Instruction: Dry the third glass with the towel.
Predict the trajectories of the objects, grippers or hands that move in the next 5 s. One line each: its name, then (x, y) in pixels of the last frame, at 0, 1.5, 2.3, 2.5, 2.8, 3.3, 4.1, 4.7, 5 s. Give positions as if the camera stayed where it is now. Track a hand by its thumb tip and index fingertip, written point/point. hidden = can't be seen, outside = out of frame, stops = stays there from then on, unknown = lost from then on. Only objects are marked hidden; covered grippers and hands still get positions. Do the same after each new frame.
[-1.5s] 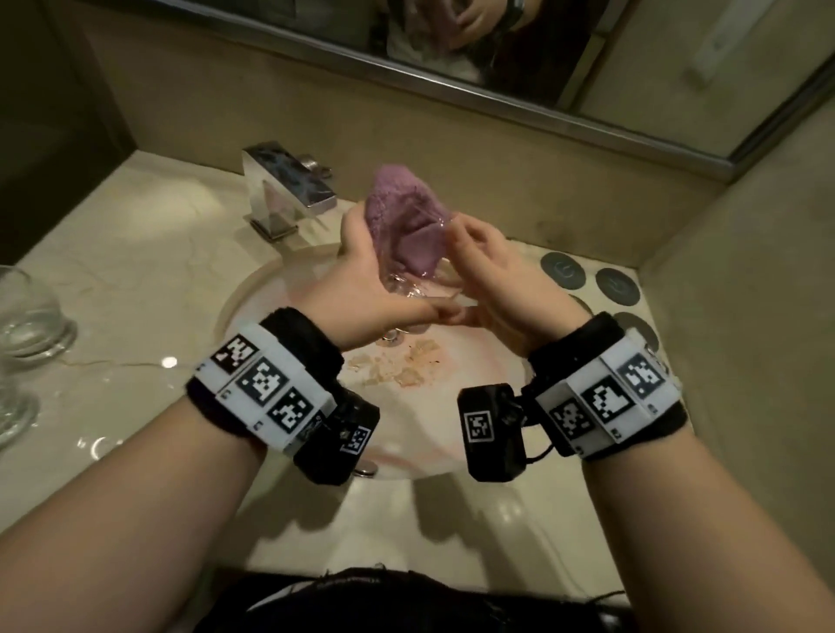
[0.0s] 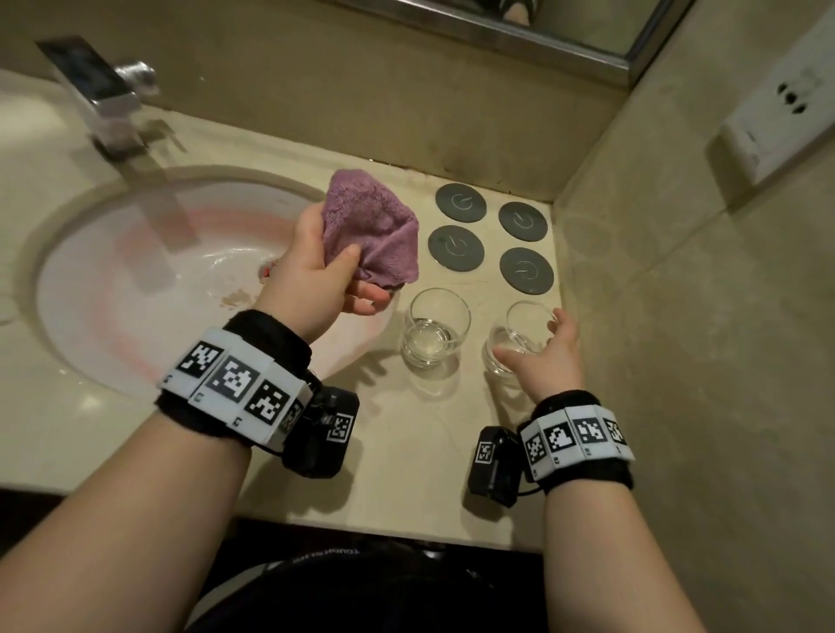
purple towel: (372, 228) outside (162, 251) (271, 247) (327, 224) (152, 168) (170, 189) (182, 208) (122, 113)
clear drinking glass: hidden outside outside (57, 260) (187, 223) (168, 213) (14, 56) outside outside
left hand: (352, 243)/(346, 205) outside outside (67, 244)/(78, 245) (152, 225)/(171, 213) (152, 196)/(168, 190) (68, 118)/(77, 125) (54, 96)/(85, 123) (34, 59)/(84, 93)
right hand: (496, 347)/(556, 306) outside (190, 198)/(156, 213) (284, 202)/(274, 213) (329, 178)/(315, 189) (160, 182)/(143, 118) (167, 56)/(163, 85) (156, 78)/(165, 121) (109, 44)/(106, 43)

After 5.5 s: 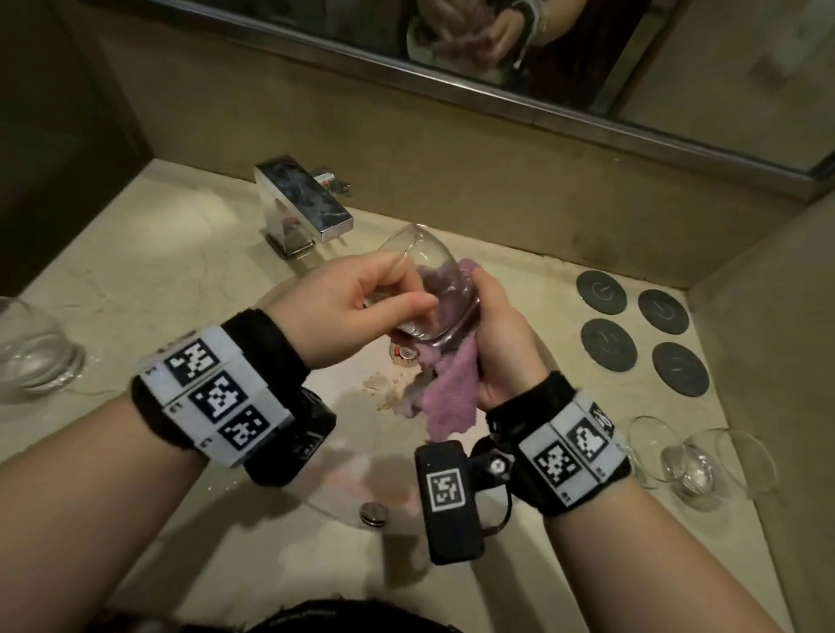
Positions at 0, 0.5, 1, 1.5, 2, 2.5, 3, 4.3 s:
purple towel: (450, 365) (430, 289) (363, 220) (494, 258) (397, 231) (497, 256) (457, 192) (490, 249)
clear drinking glass: (428, 285) (384, 236) (356, 313) (375, 259) (373, 249) (383, 252) (402, 240) (441, 245)
left hand: (448, 301)/(425, 302) (329, 181)/(385, 207) (389, 246)/(400, 226) (350, 208)/(404, 232) (372, 203)/(433, 219) (329, 174)/(418, 228) (381, 204)/(439, 231) (402, 199)/(463, 236)
right hand: (465, 258)/(413, 281) (440, 243)/(431, 228) (361, 260)/(355, 194) (561, 198)/(491, 215) (385, 253)/(395, 178) (559, 216)/(478, 221) (477, 175)/(462, 143) (525, 178)/(456, 207)

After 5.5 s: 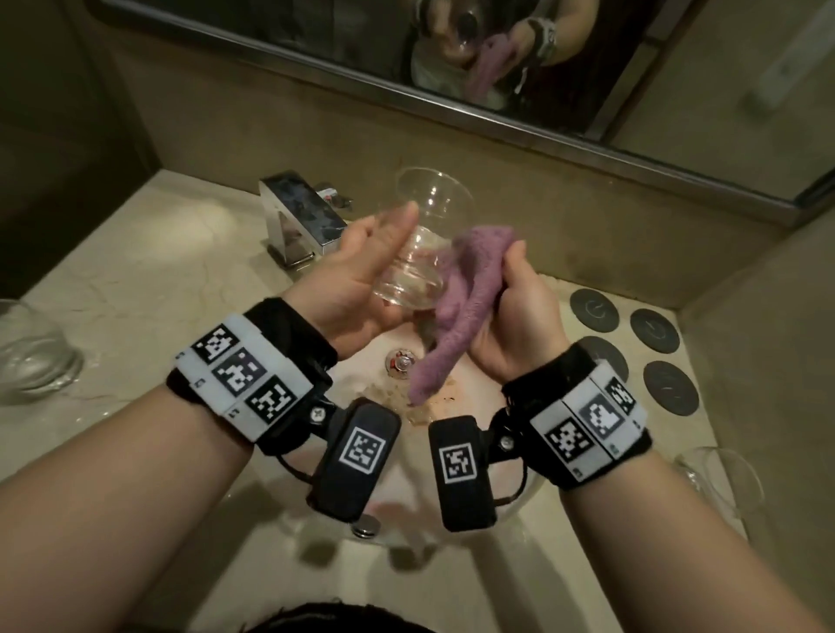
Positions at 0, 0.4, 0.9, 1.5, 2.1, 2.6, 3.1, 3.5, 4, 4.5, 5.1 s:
purple towel: (467, 300) (523, 271) (446, 242) (418, 260) (426, 276) (438, 276) (439, 262) (426, 261) (414, 263) (373, 260) (389, 255)
clear drinking glass: (423, 238) (416, 280) (390, 270) (394, 266) (414, 265) (423, 261) (425, 254) (415, 247) (400, 249) (366, 252) (380, 248)
left hand: (428, 223)/(422, 220) (417, 274)/(394, 269) (370, 219)/(411, 265) (386, 211)/(438, 273) (410, 192)/(447, 258) (436, 206)/(402, 227) (421, 198)/(395, 214) (361, 170)/(428, 264) (342, 195)/(375, 227) (336, 222)/(329, 220) (347, 217)/(342, 212)
right hand: (517, 237)/(445, 236) (576, 219)/(523, 239) (448, 326)/(425, 235) (452, 322)/(431, 256) (413, 325)/(388, 246) (403, 315)/(404, 274) (394, 285)/(393, 259) (402, 293)/(397, 265) (391, 287)/(393, 271) (342, 288)/(350, 268) (374, 265)/(377, 253)

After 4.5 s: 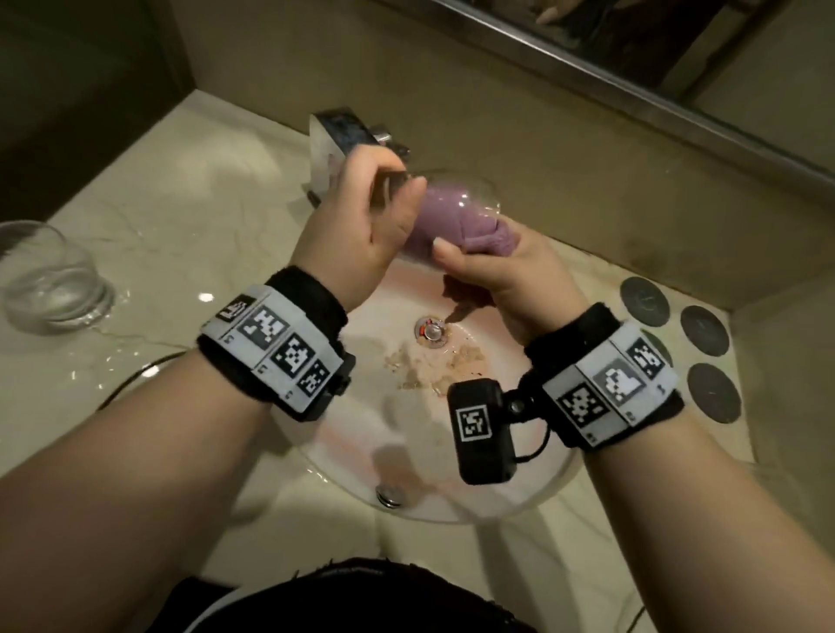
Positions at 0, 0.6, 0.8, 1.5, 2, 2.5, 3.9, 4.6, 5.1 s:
purple towel: (457, 227) (476, 224) (478, 227) (425, 282) (436, 277) (404, 281) (456, 258) (465, 238) (481, 236)
clear drinking glass: (444, 215) (458, 213) (454, 211) (416, 260) (424, 262) (396, 265) (439, 247) (454, 226) (448, 228)
left hand: (421, 177)/(403, 172) (431, 171)/(418, 165) (416, 177)/(420, 179) (344, 203)/(395, 236) (394, 203)/(406, 198) (359, 203)/(371, 205) (432, 213)/(417, 195) (428, 208)/(420, 184) (412, 174)/(412, 190)
right hand: (417, 255)/(428, 233) (458, 233)/(460, 219) (449, 251)/(456, 217) (399, 298)/(400, 276) (423, 298)/(410, 259) (377, 323)/(378, 278) (441, 237)/(438, 251) (446, 223)/(447, 231) (540, 175)/(491, 197)

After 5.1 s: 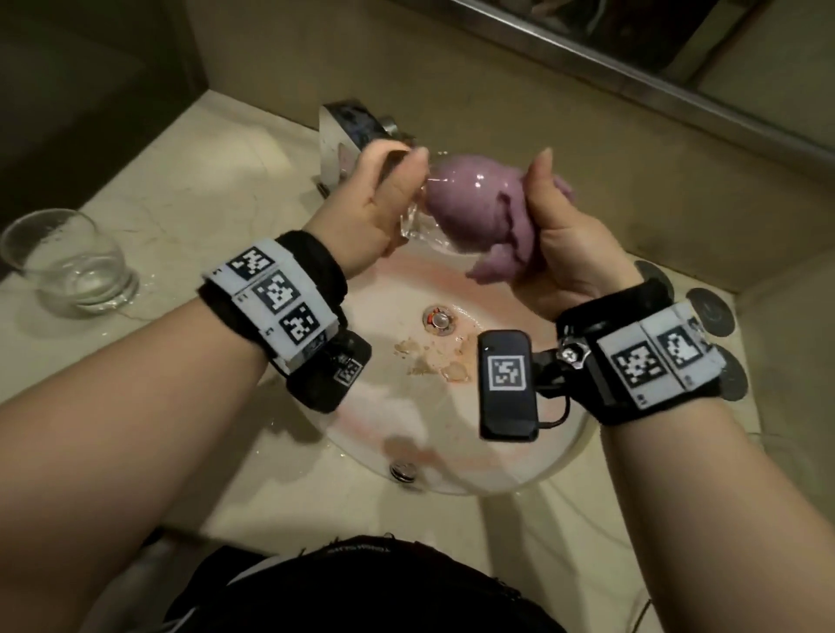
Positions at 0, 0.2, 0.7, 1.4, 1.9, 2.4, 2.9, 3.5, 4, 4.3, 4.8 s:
purple towel: (485, 209) (580, 191) (469, 173) (523, 164) (507, 225) (474, 208) (436, 169) (511, 201) (482, 152) (546, 230) (546, 487)
clear drinking glass: (454, 202) (423, 211) (430, 213) (448, 235) (433, 223) (464, 265) (413, 231) (457, 173) (435, 217) (479, 241) (572, 331)
left hand: (420, 150)/(420, 168) (383, 156)/(404, 199) (402, 162)/(414, 209) (419, 189)/(448, 243) (403, 174)/(454, 230) (423, 186)/(436, 235) (422, 157)/(434, 177) (448, 131)/(440, 183) (457, 190)/(461, 179) (515, 235)/(480, 200) (629, 375)/(575, 311)
right hand: (540, 145)/(494, 172) (619, 152)/(565, 183) (479, 215)/(501, 158) (603, 139)/(547, 146) (547, 172)/(495, 185) (483, 167)/(443, 176) (423, 272)/(396, 226) (565, 160)/(496, 155) (449, 204)/(437, 147) (561, 175)/(537, 168) (518, 488)/(522, 455)

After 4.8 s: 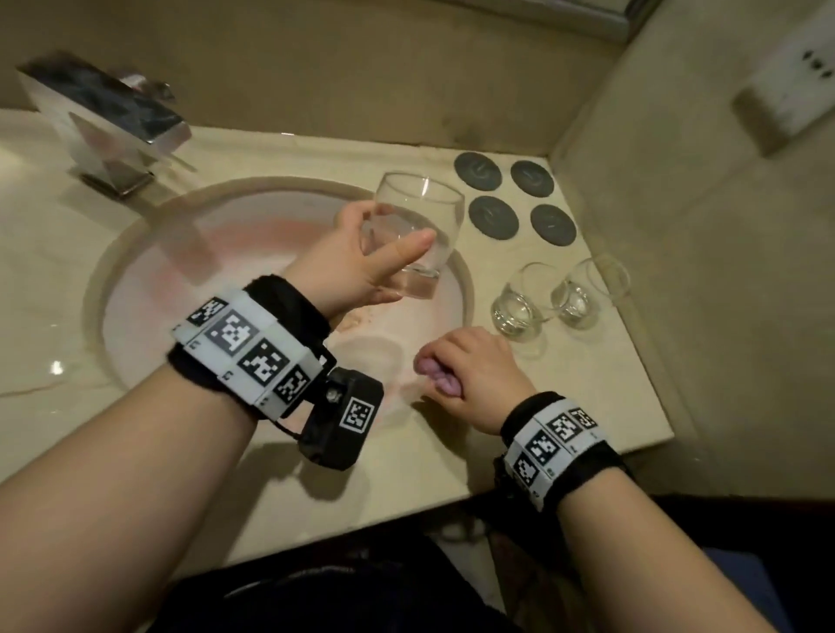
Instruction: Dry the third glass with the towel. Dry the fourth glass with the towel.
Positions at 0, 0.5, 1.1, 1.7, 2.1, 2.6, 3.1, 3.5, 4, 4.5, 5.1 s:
purple towel: (441, 376) (519, 420) (504, 413) (497, 420) (504, 426) (474, 426) (433, 426) (433, 426) (444, 403) (453, 384) (358, 318)
clear drinking glass: (412, 232) (479, 301) (552, 340) (529, 348) (531, 351) (554, 357) stops
clear drinking glass: outside outside outside outside outside outside outside outside (218, 287) (310, 269) (332, 294)
left hand: (448, 244)/(399, 210) (557, 357)/(490, 289) (553, 398)/(515, 329) (508, 396)/(497, 395) (508, 383)/(502, 376) (253, 334)/(249, 327) outside outside (195, 275)/(206, 276) (270, 276)/(276, 270) (287, 282)/(301, 279)
right hand: (419, 388)/(416, 361) (544, 367)/(536, 355) (570, 370)/(593, 300) (541, 382)/(561, 311) (546, 382)/(573, 300) (354, 368)/(350, 325) (92, 361)/(95, 325) (125, 326)/(131, 299) (387, 320)/(392, 308) (441, 404)/(461, 357) (427, 214)/(418, 200)

